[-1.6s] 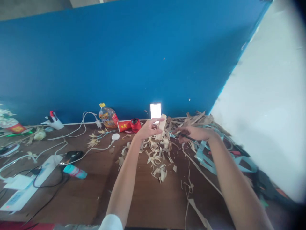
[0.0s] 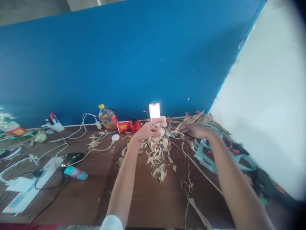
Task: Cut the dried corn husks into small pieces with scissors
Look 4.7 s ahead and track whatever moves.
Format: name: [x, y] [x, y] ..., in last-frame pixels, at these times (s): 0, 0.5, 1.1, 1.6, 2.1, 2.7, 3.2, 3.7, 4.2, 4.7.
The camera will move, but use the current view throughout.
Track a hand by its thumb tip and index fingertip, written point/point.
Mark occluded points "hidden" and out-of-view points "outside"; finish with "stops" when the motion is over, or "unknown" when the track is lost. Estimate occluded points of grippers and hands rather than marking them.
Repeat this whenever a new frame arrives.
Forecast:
black-handled scissors: [181, 132] [181, 132] [171, 122] [171, 119] [171, 125] [169, 125] [168, 124] [170, 119] [171, 121] [171, 124]
dried corn husk piece: [163, 122] [163, 124] [163, 128] [165, 127] [165, 128] [164, 125] [165, 128] [165, 126] stops
left hand: [162, 136]/[164, 122] [164, 133]/[165, 129] [164, 131]/[165, 123] [166, 131]/[166, 121] [166, 132]/[166, 128] [169, 133]/[168, 132] [170, 135]/[172, 137] [167, 127]/[167, 127] [166, 130]/[167, 131] [167, 129]/[168, 126]
right hand: [182, 138]/[178, 132] [181, 137]/[178, 130] [168, 129]/[166, 120] [168, 129]/[166, 120] [171, 131]/[166, 122] [173, 131]/[168, 124] [173, 131]/[167, 122] [170, 129]/[168, 120] [168, 129]/[168, 124] [168, 131]/[169, 128]

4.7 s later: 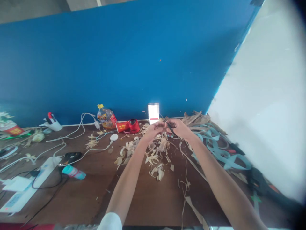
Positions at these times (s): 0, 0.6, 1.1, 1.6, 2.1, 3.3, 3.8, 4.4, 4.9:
black-handled scissors: [168, 124] [170, 122] [167, 123] [168, 120] [167, 120] [159, 127] [160, 127] [161, 127] [162, 127]
dried corn husk piece: [162, 126] [164, 127] [161, 123] [162, 124] [160, 123] [152, 123] [152, 122] [154, 121] [154, 124]
left hand: [165, 130]/[165, 126] [165, 129]/[163, 133] [163, 125]/[162, 127] [164, 125]/[163, 126] [160, 122]/[160, 125] [150, 118]/[149, 124] [153, 119]/[151, 124] [156, 120]/[154, 124] [156, 123]/[155, 125]
right hand: [165, 131]/[166, 128] [169, 129]/[168, 125] [164, 130]/[162, 125] [165, 127]/[166, 121] [162, 124]/[165, 121] [162, 133]/[158, 131] [162, 133]/[159, 132] [164, 132]/[160, 131] [165, 132]/[162, 135]

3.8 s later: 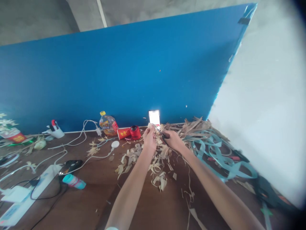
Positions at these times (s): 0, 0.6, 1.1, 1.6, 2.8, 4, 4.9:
black-handled scissors: [162, 134] [163, 133] [164, 133] [167, 131] [170, 124] [162, 133] [163, 134]
dried corn husk piece: [153, 128] [156, 128] [156, 130] [159, 131] [164, 129] hidden [156, 129]
left hand: [155, 125]/[153, 131] [158, 127]/[156, 130] [158, 129]/[157, 131] [160, 131]/[159, 133] [164, 133]/[164, 133] unknown
right hand: [165, 140]/[161, 139] [166, 138]/[162, 137] [167, 139]/[164, 141] [165, 136]/[163, 134] [168, 130]/[167, 124] [164, 139]/[161, 138] [164, 139]/[161, 138]

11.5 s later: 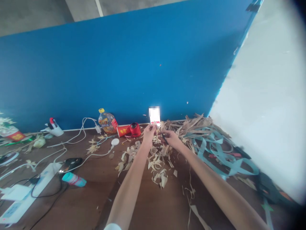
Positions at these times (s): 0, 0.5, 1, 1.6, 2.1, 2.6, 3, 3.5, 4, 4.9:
black-handled scissors: [162, 134] [161, 134] [161, 134] [162, 134] [162, 133] [162, 134] [164, 133] [165, 133] [168, 129] [168, 128]
dried corn husk piece: [154, 128] [154, 128] [154, 127] [155, 128] [155, 128] [155, 129] [156, 128] [155, 129] [158, 129] [162, 130]
left hand: [157, 125]/[156, 127] [156, 124]/[154, 127] [156, 124]/[154, 125] [156, 125]/[155, 125] [156, 127]/[156, 128] [156, 125]/[155, 129] [156, 126]/[156, 129] [155, 127]/[155, 127] [158, 128]/[160, 129] [164, 134]/[162, 130]
right hand: [158, 137]/[157, 135] [160, 139]/[158, 135] [160, 139]/[158, 136] [162, 138]/[159, 136] [162, 139]/[159, 136] [162, 139]/[159, 136] [164, 138]/[160, 136] [166, 139]/[162, 138] [165, 134]/[163, 130] [167, 133]/[166, 126]

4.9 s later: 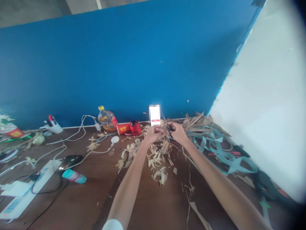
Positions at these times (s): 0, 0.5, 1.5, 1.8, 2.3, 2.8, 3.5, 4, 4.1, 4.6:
black-handled scissors: [168, 126] [168, 125] [163, 128] [162, 129] [161, 130] [163, 130] [164, 130] stops
dried corn husk piece: [163, 128] [163, 127] [158, 126] [157, 125] [157, 126] [157, 125] [157, 126] [157, 126] [157, 126] [155, 128]
left hand: [164, 133]/[162, 128] [165, 128]/[166, 129] [159, 122]/[158, 125] [159, 123]/[156, 125] [158, 123]/[157, 127] [157, 122]/[158, 126] [158, 123]/[157, 125] [158, 123]/[157, 126] [158, 123]/[157, 126] [157, 127]/[156, 128]

